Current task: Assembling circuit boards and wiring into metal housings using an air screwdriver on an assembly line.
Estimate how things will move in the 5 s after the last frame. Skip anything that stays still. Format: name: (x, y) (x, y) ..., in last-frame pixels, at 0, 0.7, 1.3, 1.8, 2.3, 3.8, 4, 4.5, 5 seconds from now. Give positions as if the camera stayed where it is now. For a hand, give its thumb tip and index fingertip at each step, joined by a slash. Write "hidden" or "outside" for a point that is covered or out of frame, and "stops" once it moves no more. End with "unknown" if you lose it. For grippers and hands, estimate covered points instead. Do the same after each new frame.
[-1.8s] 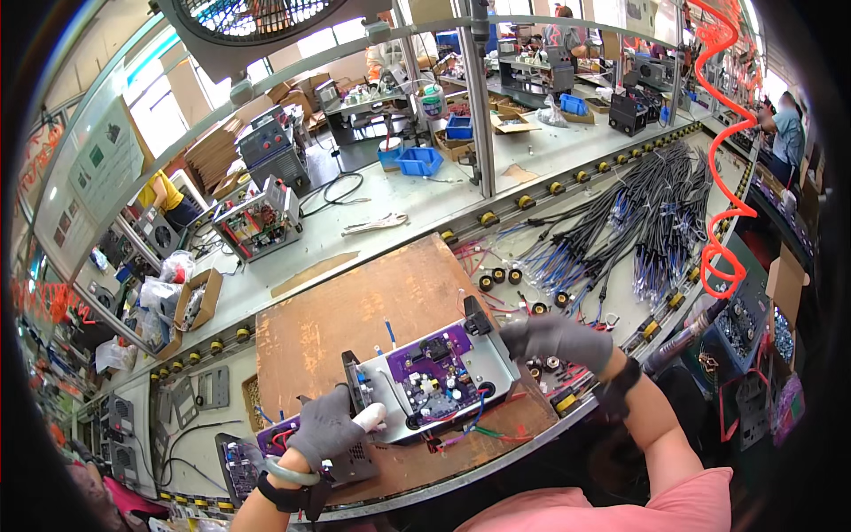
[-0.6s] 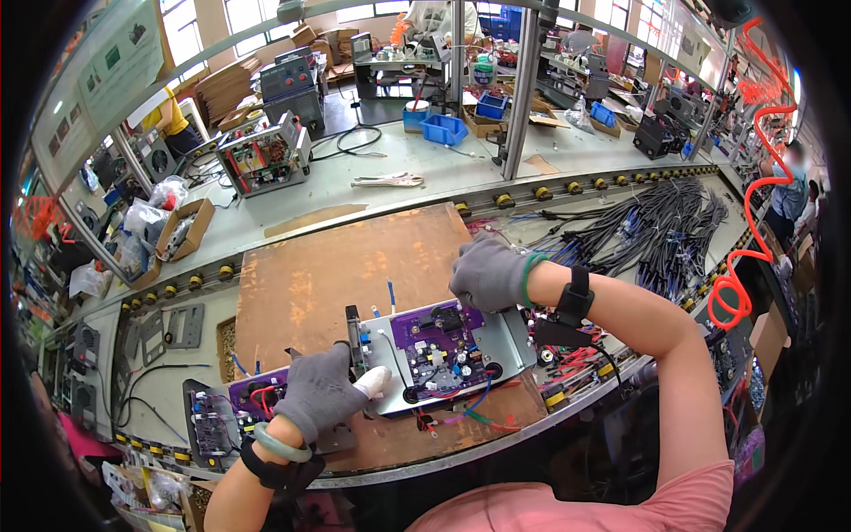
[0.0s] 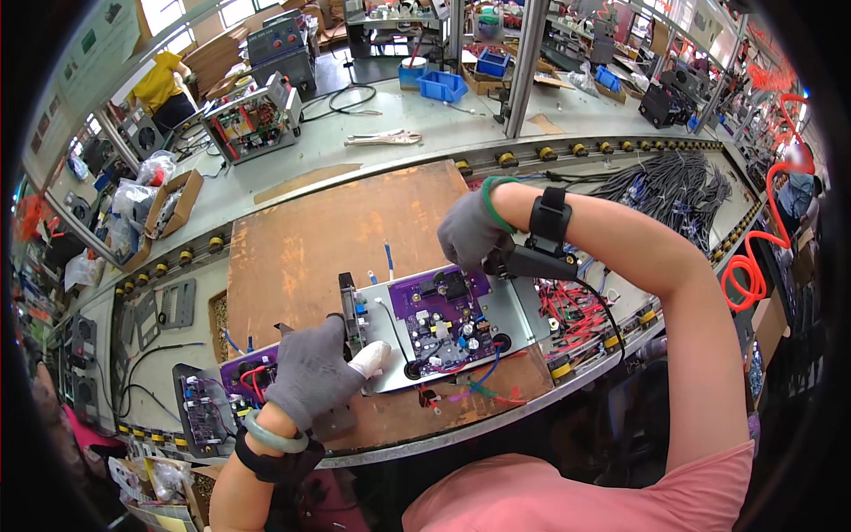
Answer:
blue lead wire: (492, 368) (492, 368) (492, 368) hidden hidden (466, 337) (468, 338) (469, 335) (478, 337)
left hand: (385, 353)/(346, 346) (376, 356)/(340, 354) (378, 346)/(342, 347) (437, 389)/(441, 358) (473, 419)/(475, 396) (442, 389)/(449, 368) (440, 391)/(447, 376) (448, 392)/(453, 382) (459, 403)/(469, 380)
right hand: (476, 264)/(477, 265) (475, 265)/(483, 263) (469, 269)/(473, 260) (493, 382)/(487, 382) (502, 385)/(502, 383) (481, 318)/(493, 309) (482, 322)/(489, 312) (497, 320)/(495, 314) (492, 314)/(490, 313)

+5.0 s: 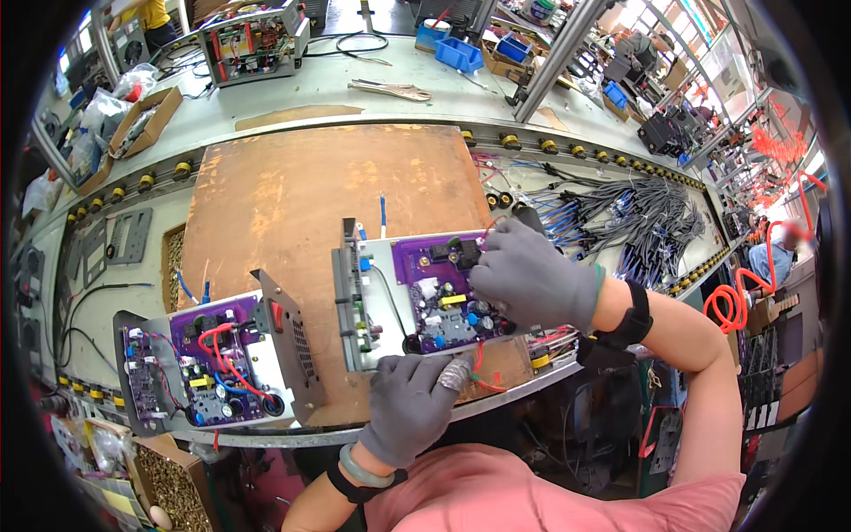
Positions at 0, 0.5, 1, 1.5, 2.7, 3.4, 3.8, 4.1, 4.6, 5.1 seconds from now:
blue lead wire: (481, 314) (500, 289) stops
red lead wire: hidden hidden (502, 332) (513, 305) (509, 301) (502, 304) (502, 298) (501, 294) (500, 286) (500, 286)
left hand: (450, 384)/(469, 360) (515, 385)/(530, 371) (489, 341)/(481, 329) (501, 336)/(500, 319) (474, 368)/(487, 343) (473, 368)/(487, 343) (421, 344)/(450, 290) (366, 328)/(398, 251) (411, 324)/(413, 300) (378, 281)/(392, 227)
right hand: (496, 290)/(494, 289) (522, 374)/(510, 360) (496, 352)/(497, 336) (507, 317)/(517, 307) (488, 279)/(501, 276) (500, 284)/(498, 281) (476, 268)/(465, 258) (433, 313)/(422, 309) (431, 383)/(428, 376) (424, 386)/(421, 378)

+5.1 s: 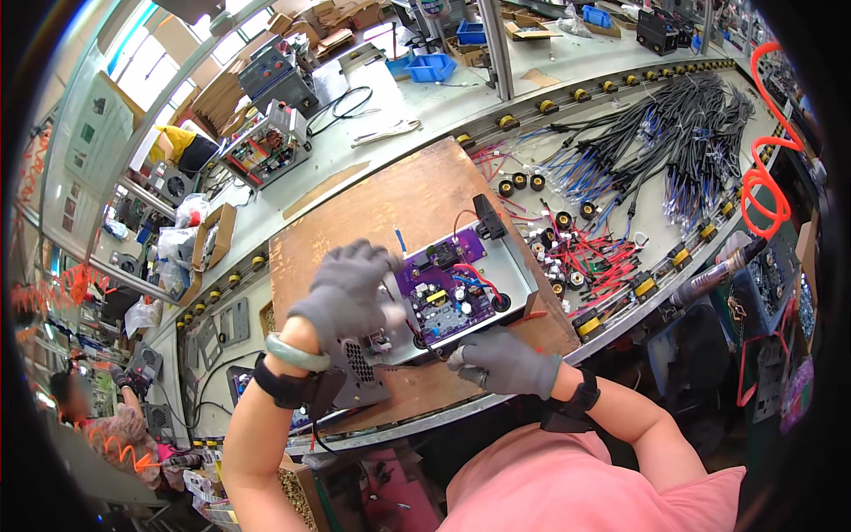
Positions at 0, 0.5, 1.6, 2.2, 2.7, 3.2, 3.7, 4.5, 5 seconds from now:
left hand: (390, 299)/(391, 256) (388, 321)/(392, 308) (390, 273)/(383, 279) (387, 271)/(379, 274) (387, 267)/(380, 274) (325, 296)/(324, 283) (365, 307)/(369, 290) stops
right hand: (461, 374)/(454, 368) (461, 372)/(452, 363) (409, 332)/(404, 324) (403, 338)/(408, 337) (400, 337)/(398, 326) (375, 308)/(384, 309) (376, 306)/(379, 300) (391, 299)/(395, 296) (387, 302)/(391, 298)

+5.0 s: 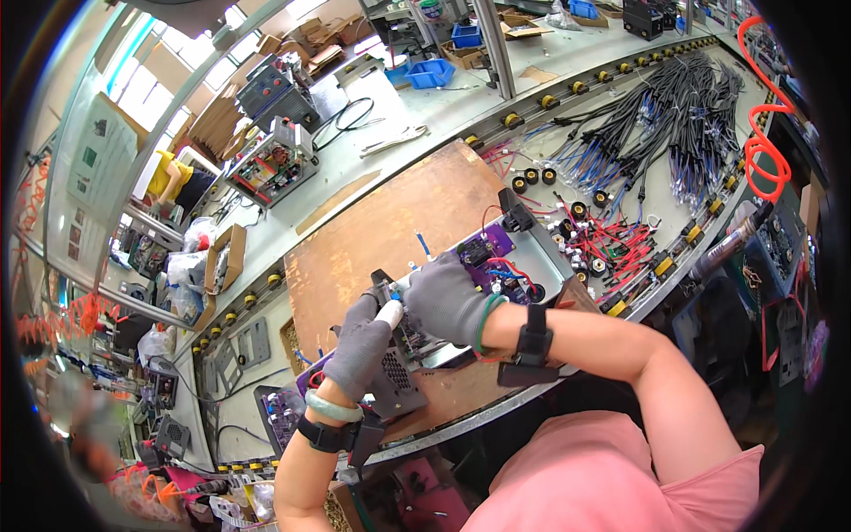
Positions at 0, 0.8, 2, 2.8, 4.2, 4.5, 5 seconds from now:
thin cable with white connectors: hidden hidden hidden hidden (513, 208) (503, 227) (507, 229)
left hand: (399, 306)/(401, 301) (395, 321)/(386, 301) (409, 332)/(385, 301) (459, 322)/(422, 278) (491, 221)/(493, 214) (487, 256)/(481, 253) (483, 257)/(479, 255)
right hand: (419, 306)/(422, 302) (422, 303)/(416, 317) (425, 266)/(433, 262) (606, 233)/(605, 228) (526, 216)/(523, 190) (541, 228)/(531, 211) (541, 231)/(535, 222)

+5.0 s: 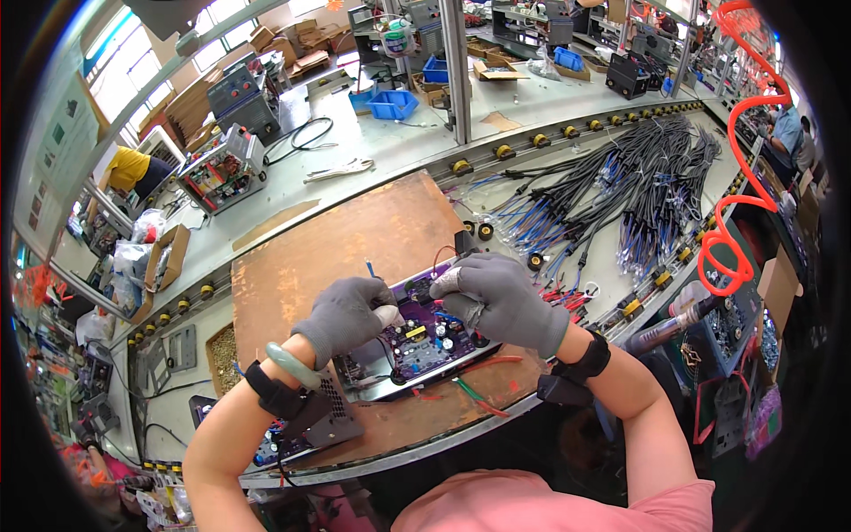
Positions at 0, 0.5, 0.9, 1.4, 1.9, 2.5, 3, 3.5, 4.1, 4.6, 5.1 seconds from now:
red wire with pink terminal: hidden hidden hidden hidden hidden hidden hidden hidden (558, 278) (541, 276) (439, 312)
red wire with black terminal: hidden hidden hidden hidden hidden hidden hidden hidden hidden (516, 270) (414, 291)
thin cable with white connectors: (415, 294) (410, 296) (392, 324) hidden hidden hidden (370, 342) (370, 342) (370, 342) hidden hidden
left hand: (392, 314)/(390, 310) (401, 327)/(371, 313) (370, 338)/(381, 330) (334, 326)/(338, 283) (344, 340)/(335, 328) (350, 345)/(335, 332) (325, 344)/(328, 334) (328, 335)/(319, 326) (333, 324)/(321, 316) (382, 324)/(364, 290) (428, 311)/(440, 298)
right hand: (447, 303)/(441, 294) (446, 304)/(443, 295) (423, 307)/(415, 300) (355, 325)/(357, 315) (366, 313)/(365, 311) (360, 321)/(363, 318) (534, 273)/(528, 260) (550, 286)/(549, 285) (558, 280)/(560, 278) (511, 292)/(501, 302) (424, 341)/(426, 329)

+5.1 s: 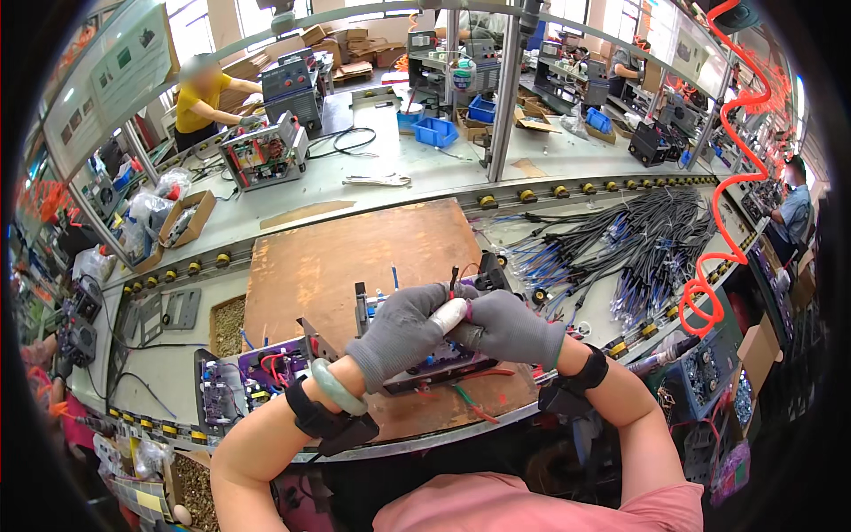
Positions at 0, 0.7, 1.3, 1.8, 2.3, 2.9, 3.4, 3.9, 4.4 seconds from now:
red wire with pink terminal: (468, 309) (498, 277) (487, 297) (477, 305) (494, 311) (486, 302) (485, 318) (500, 334) (487, 350)
red wire with black terminal: (451, 287) (419, 305) (421, 295) (424, 283) (424, 289) (428, 295) (436, 306) (444, 305) (452, 306)
left hand: (463, 304)/(470, 298) (452, 309)/(459, 320) (435, 317)/(449, 300) (440, 302)/(445, 299) (439, 308)/(442, 306) (438, 314)/(448, 309) (446, 319)/(452, 318) (447, 321)/(448, 319) (448, 327)/(445, 324)
right hand: (451, 331)/(452, 323) (467, 297)/(460, 286) (477, 303)/(480, 296) (466, 309)/(469, 305) (487, 317)/(491, 313) (488, 313)/(487, 312) (486, 319)/(484, 313) (485, 324)/(483, 317) (478, 325)/(476, 319)

